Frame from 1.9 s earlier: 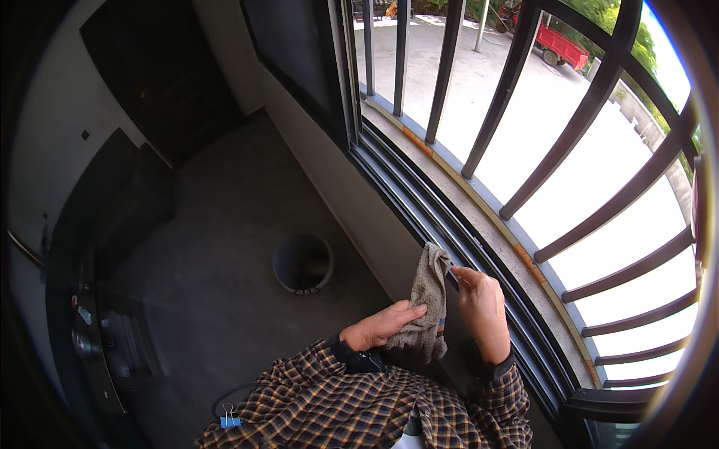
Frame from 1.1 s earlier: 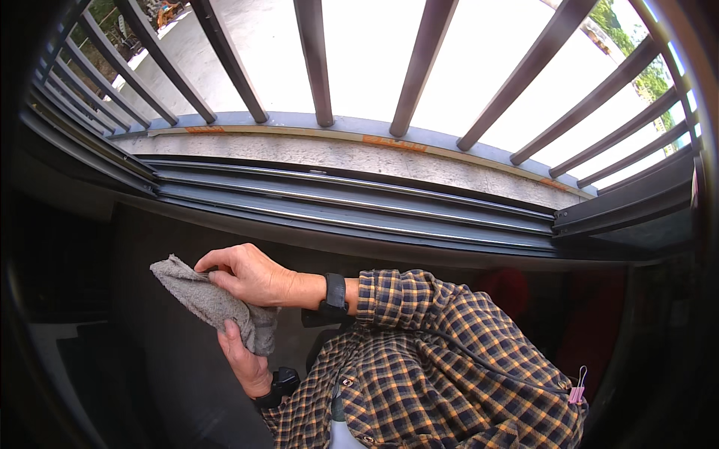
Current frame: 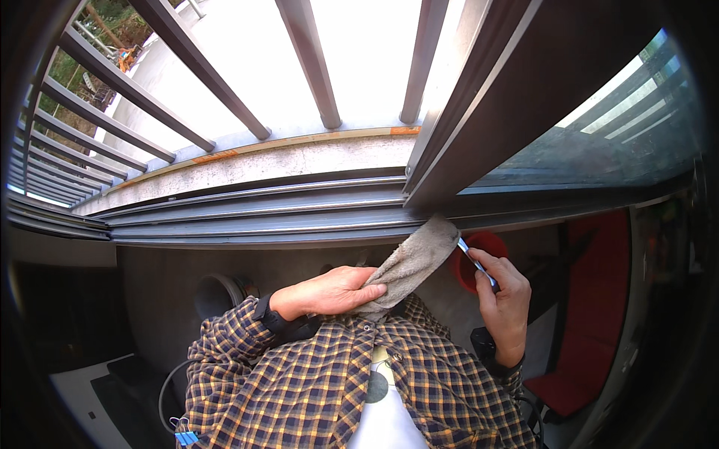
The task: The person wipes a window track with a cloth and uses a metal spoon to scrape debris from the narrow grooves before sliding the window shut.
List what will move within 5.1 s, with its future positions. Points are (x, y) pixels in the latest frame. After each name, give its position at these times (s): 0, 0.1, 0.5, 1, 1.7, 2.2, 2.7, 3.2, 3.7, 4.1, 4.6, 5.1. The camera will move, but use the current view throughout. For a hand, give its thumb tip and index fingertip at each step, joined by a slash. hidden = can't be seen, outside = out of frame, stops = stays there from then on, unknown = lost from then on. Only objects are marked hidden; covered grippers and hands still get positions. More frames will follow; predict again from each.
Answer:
grey cloth: (409, 267) (421, 267) (409, 270) (396, 267) (323, 221) (305, 260) (433, 299) (418, 291) (346, 257) (268, 294) (237, 319) (263, 308)
metal spoon: (476, 263) (484, 254) (454, 235) hidden hidden (347, 224) (498, 271) (472, 252) (371, 248) (273, 239) (378, 288) (435, 244)
left hand: (386, 288)/(387, 282) (406, 288)/(401, 283) (405, 282)/(411, 283) (383, 281)/(396, 274) (317, 225)/(335, 219) (305, 305)/(321, 288) (442, 292)/(448, 300) (418, 289)/(431, 299) (334, 255)/(360, 261) (265, 329)/(283, 293) (220, 337)/(245, 301) (240, 325)/(264, 306)
right hand: (482, 271)/(477, 250) (493, 264)/(487, 244) (474, 248)/(462, 232) (456, 253)/(445, 236) (360, 189)/(349, 173) (357, 239)/(339, 215) (506, 285)/(504, 264) (481, 261)/(473, 241) (403, 218)/(389, 202) (306, 263)/(285, 242) (415, 303)/(404, 284) (458, 275)/(459, 266)

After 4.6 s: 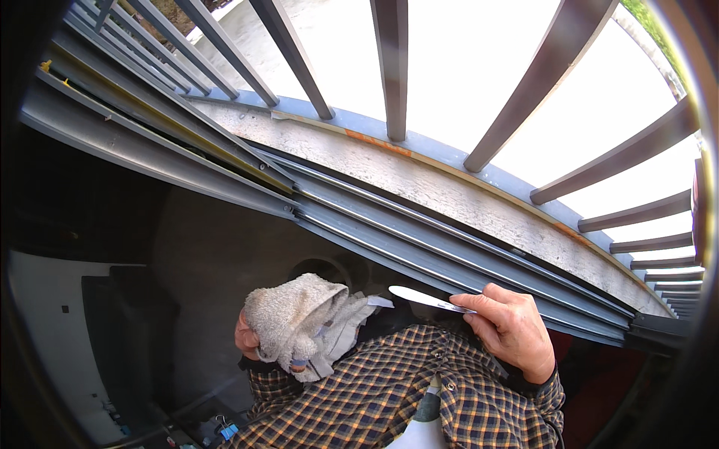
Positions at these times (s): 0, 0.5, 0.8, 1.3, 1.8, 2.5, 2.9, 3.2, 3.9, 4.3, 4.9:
grey cloth: (303, 323) (326, 316) (326, 314) (353, 309) (352, 307) (287, 245) (267, 235) (280, 255) (512, 203) (456, 187) (398, 229)
metal spoon: (438, 302) (488, 267) (529, 278) (529, 290) (527, 305) (436, 235) (475, 233) (545, 257) (588, 282) (590, 287) (610, 280)
left hand: (284, 339)/(312, 308) (304, 330)/(325, 314) (310, 320)/(328, 305) (351, 301)/(365, 298) (349, 294)/(364, 297) (276, 224)/(292, 238) (251, 214)/(272, 223) (258, 237)/(271, 228) (474, 239)/(505, 209) (505, 216)/(521, 197) (429, 272)/(434, 248)
right hand: (468, 316)/(461, 299) (505, 293)/(507, 285) (533, 301)/(534, 295) (533, 313)/(537, 301) (528, 324)/(537, 312) (448, 256)/(459, 255) (480, 258)/(486, 257) (534, 276)/(535, 274) (570, 293)/(563, 288) (572, 305)/(563, 301) (595, 297)/(590, 289)

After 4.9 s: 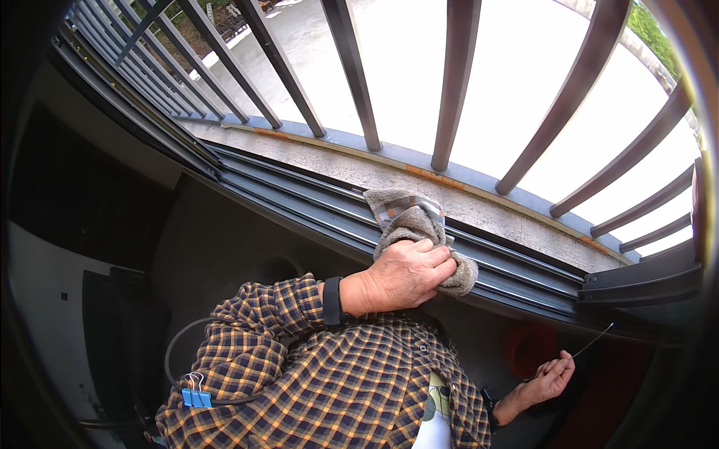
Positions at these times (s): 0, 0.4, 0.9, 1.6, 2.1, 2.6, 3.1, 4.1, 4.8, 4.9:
grey cloth: (418, 233) (302, 150) (194, 169) (291, 200) (276, 232) (289, 233) stops
metal spoon: (584, 347) (587, 335) (569, 333) (467, 280) (425, 242) (406, 232) (431, 254) (437, 256) (424, 250) (427, 256)
left hand: (432, 285)/(446, 263) (306, 176)/(305, 161) (183, 160)/(183, 149) (285, 215)/(284, 196) (274, 229)/(273, 211) (288, 230)/(287, 211) stops
right hand: (566, 358)/(564, 350) (562, 353)/(558, 345) (549, 350)/(547, 342) (483, 312)/(482, 284) (446, 267)/(430, 243) (429, 268)/(418, 240) (443, 284)/(440, 259) (448, 270)/(434, 279) (432, 263)/(420, 276) (435, 268)/(424, 282)

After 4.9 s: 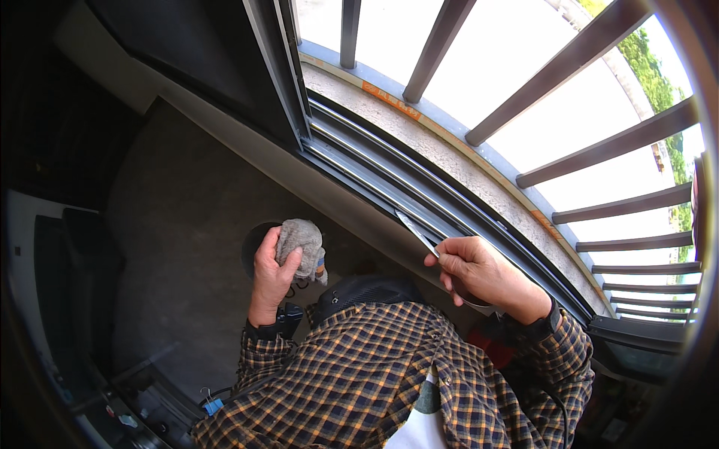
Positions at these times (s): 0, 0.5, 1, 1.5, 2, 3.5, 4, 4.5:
grey cloth: (301, 248) (301, 249) (304, 249) (310, 252) (320, 253) (343, 295) (369, 227) (430, 200)
metal spoon: (429, 246) (430, 251) (345, 166) (376, 164) (370, 154) (515, 275) (495, 297) (489, 338)
left hand: (300, 249)/(296, 230) (300, 249)/(298, 231) (301, 249)/(298, 231) (308, 252)/(304, 234) (318, 254)/(315, 235) (346, 300)/(343, 285) (366, 227)/(367, 212) (433, 194)/(436, 182)
right hand: (439, 256)/(432, 272) (442, 262)/(433, 276) (357, 187)/(365, 194) (400, 196)/(409, 189) (397, 173)/(396, 163) (502, 284)/(500, 284) (488, 303)/(482, 301) (488, 337)/(491, 329)

